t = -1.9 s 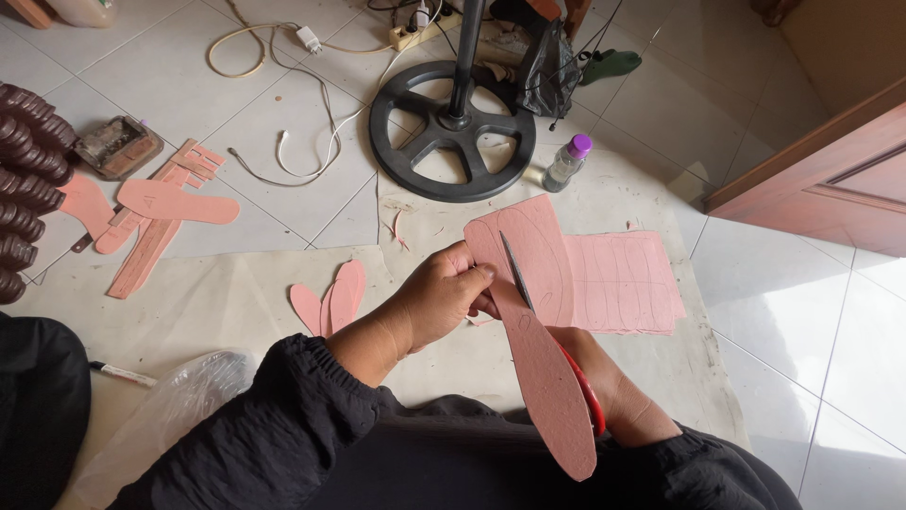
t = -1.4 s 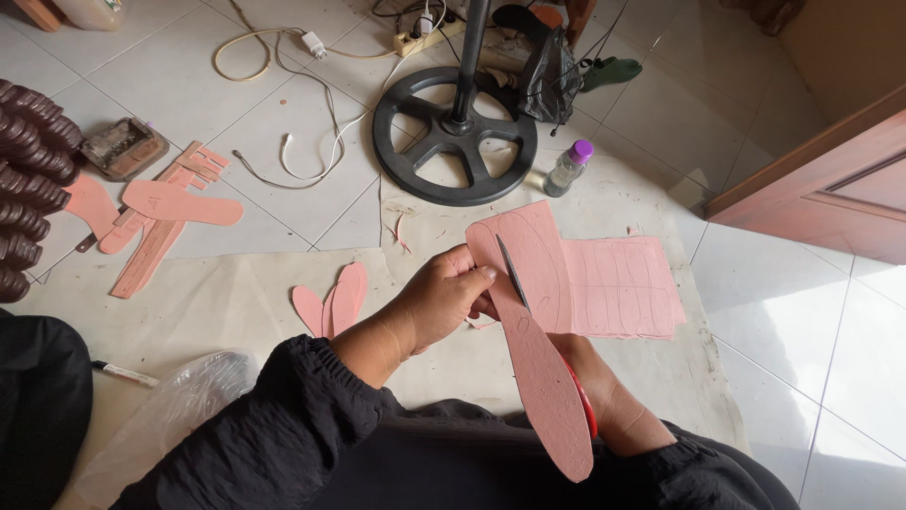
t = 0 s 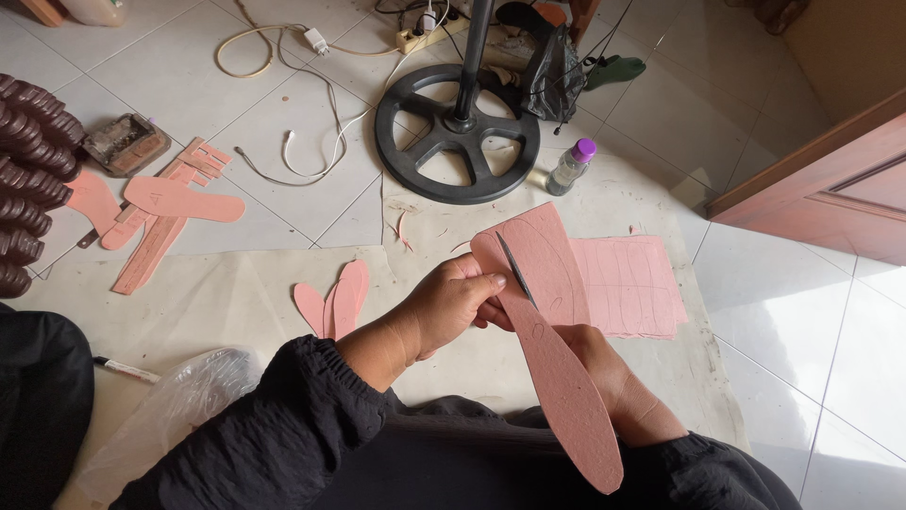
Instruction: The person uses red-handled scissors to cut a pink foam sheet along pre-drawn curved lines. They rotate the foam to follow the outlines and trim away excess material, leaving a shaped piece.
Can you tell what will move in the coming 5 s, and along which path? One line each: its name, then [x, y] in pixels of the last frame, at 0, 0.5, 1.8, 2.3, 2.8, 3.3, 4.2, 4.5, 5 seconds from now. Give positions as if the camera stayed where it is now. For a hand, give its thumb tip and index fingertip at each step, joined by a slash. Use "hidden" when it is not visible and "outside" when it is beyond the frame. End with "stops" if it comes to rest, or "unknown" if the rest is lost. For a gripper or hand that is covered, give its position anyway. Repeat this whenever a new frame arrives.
pink foam insole-shaped piece: [555, 368] [563, 376] [563, 369] [566, 389] [567, 391] [564, 389] [524, 398] [516, 399] [564, 399]
pink foam strip with drawn outline: [548, 264] [556, 270] [555, 263] [567, 273] [565, 271] [562, 270] [579, 289] [573, 287] [568, 283]
left hand: [499, 279]/[513, 289] [498, 264]/[516, 273] [494, 260]/[513, 271] [508, 277]/[529, 283] [505, 275]/[528, 283] [506, 271]/[527, 282] [524, 278]/[534, 300] [518, 272]/[523, 290] [515, 276]/[529, 291]
right hand: [531, 374]/[543, 373] [530, 370]/[549, 377] [535, 354]/[546, 363] [528, 348]/[545, 362] [533, 349]/[551, 365] [538, 352]/[548, 359] [544, 346]/[535, 349] [531, 349]/[533, 358] [517, 348]/[522, 351]

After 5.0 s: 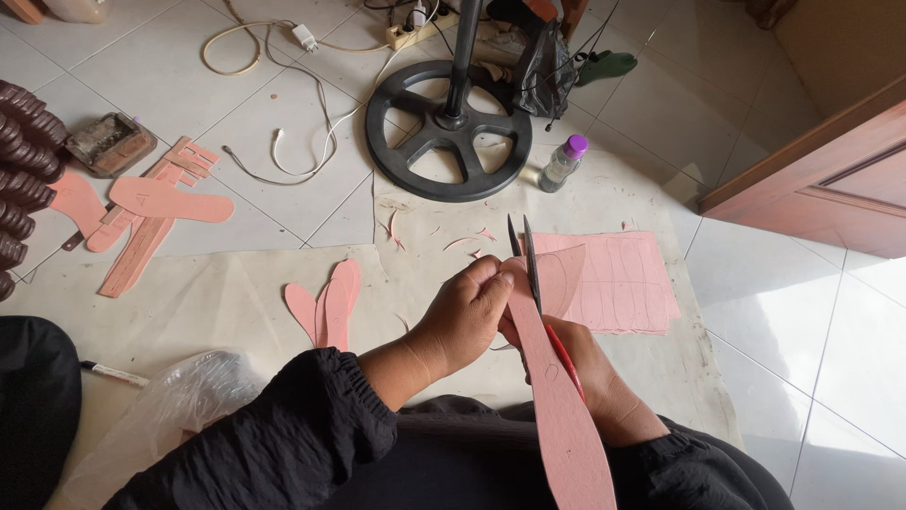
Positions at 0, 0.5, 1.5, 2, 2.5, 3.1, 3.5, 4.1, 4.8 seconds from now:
pink foam insole-shaped piece: [556, 397] [556, 394] [548, 398] [532, 403] [521, 403] [501, 396] [455, 385] [451, 397] [420, 403]
pink foam strip with drawn outline: [559, 280] [558, 278] [567, 284] [570, 289] [571, 293] [568, 295] [567, 293] [571, 299] [563, 286]
right hand: [510, 346]/[515, 349] [513, 345]/[505, 331] [535, 334]/[537, 353] [537, 346]/[528, 356] [535, 351]/[543, 353] [535, 344]/[540, 353] [534, 342]/[543, 348] [539, 346]/[543, 356] [543, 354]/[550, 364]

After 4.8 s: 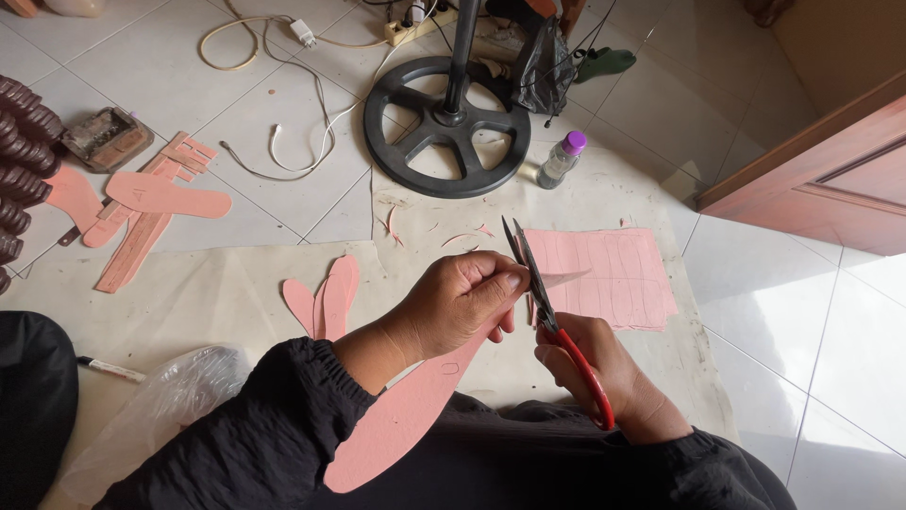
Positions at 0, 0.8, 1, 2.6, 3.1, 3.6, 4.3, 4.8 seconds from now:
red-handled scissors: [551, 326] [602, 290] [556, 304] [661, 267] [696, 286] [740, 295] [688, 274] [608, 242]
pink foam insole-shaped piece: [418, 397] [454, 288] [481, 282] [349, 295] stops
pink foam strip with drawn outline: [561, 280] [484, 313] [484, 313] [484, 313] [484, 313] [473, 318] [469, 297] [560, 156]
left hand: [517, 277]/[532, 286] [415, 203]/[416, 200] [424, 206]/[430, 198] unknown
right hand: [540, 349]/[548, 359] [545, 310]/[565, 320] [514, 343]/[534, 333] [612, 283]/[620, 292] [641, 297]/[652, 305] [666, 297]/[675, 301] [632, 277]/[639, 296] [566, 256]/[579, 264]

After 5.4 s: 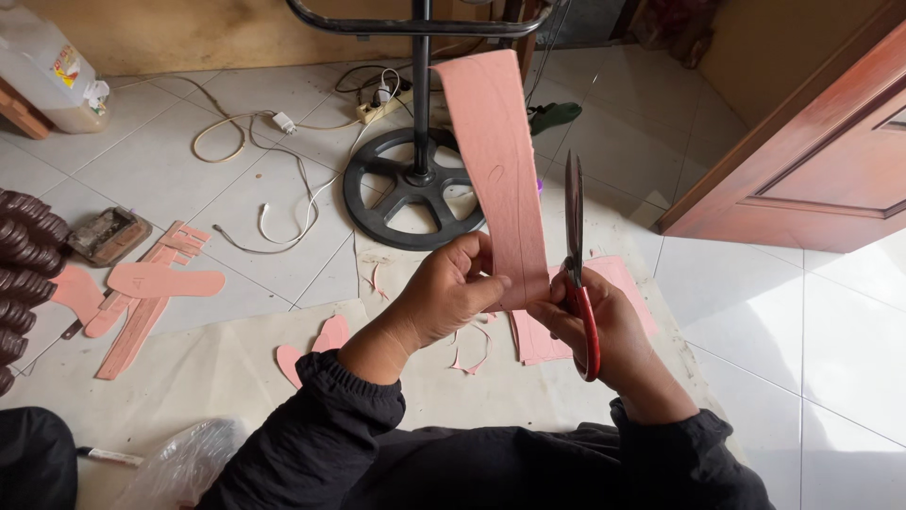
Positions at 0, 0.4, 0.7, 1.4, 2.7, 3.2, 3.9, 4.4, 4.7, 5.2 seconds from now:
red-handled scissors: [578, 276] [529, 309] [544, 316] [549, 310] [555, 320] [548, 327] [543, 331] stops
pink foam strip with drawn outline: [501, 177] [423, 192] [431, 196] [430, 221] [426, 212] [428, 210] [432, 207] [442, 211] stops
left hand: [505, 274]/[511, 259] [484, 243]/[482, 222] [496, 254]/[494, 237] [506, 262]/[497, 245] [499, 268]/[493, 242] [489, 270]/[485, 249] [483, 276]/[481, 250] [490, 291]/[490, 264] stops
right hand: [535, 305]/[552, 300] [500, 320]/[506, 328] [515, 319]/[515, 329] [529, 335]/[535, 333] [543, 345]/[553, 350] [542, 351]/[552, 360] [539, 356]/[552, 363] [532, 363]/[539, 366] [534, 363]/[543, 369] [535, 360]/[545, 371]

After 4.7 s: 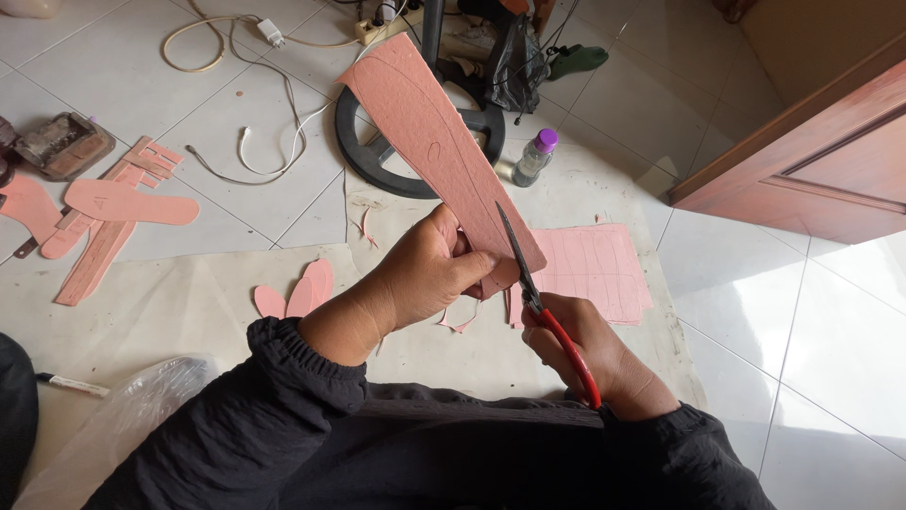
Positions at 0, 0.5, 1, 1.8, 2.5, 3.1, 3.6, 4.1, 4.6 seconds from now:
pink foam strip with drawn outline: [444, 159] [439, 160] [440, 164] [454, 183] [450, 168] [449, 164] [444, 170] [462, 191] [458, 187]
left hand: [488, 253]/[493, 222] [485, 256]/[489, 224] [469, 219]/[475, 207] [478, 226]/[484, 214] [479, 224]/[482, 208] [475, 221]/[478, 210] [470, 225]/[474, 212] [485, 243]/[492, 230] [483, 240]/[492, 226]
right hand: [528, 334]/[536, 341] [529, 331]/[538, 342] [536, 334]/[542, 340] [518, 333]/[521, 343] [521, 332]/[531, 343] [520, 331]/[521, 345] [521, 330]/[526, 347] [513, 332]/[521, 352] [515, 325]/[521, 343]

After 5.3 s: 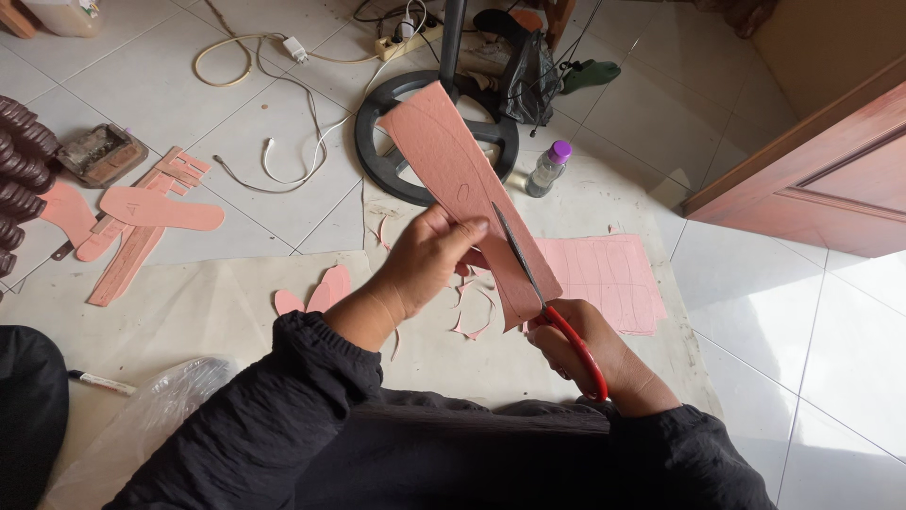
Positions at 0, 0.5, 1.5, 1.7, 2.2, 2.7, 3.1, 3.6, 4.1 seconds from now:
red-handled scissors: [545, 303] [552, 306] [550, 303] [555, 301] [551, 301] [552, 303] [551, 304] [549, 302] [566, 322]
pink foam strip with drawn outline: [471, 201] [484, 214] [486, 215] [485, 212] [480, 207] [479, 212] [480, 213] [480, 214] [397, 163]
left hand: [486, 225]/[492, 229] [492, 231]/[501, 234] [491, 227]/[499, 235] [495, 229]/[504, 234] [492, 230]/[498, 231] [490, 229]/[498, 232] [492, 232]/[500, 234] [483, 225]/[495, 232] [400, 170]/[411, 167]
right hand: [532, 331]/[537, 347] [531, 342]/[553, 368] [530, 341]/[531, 355] [531, 336]/[535, 351] [530, 332]/[539, 352] [530, 325]/[542, 349] [530, 325]/[546, 352] [530, 325]/[549, 356] [549, 343]/[557, 362]

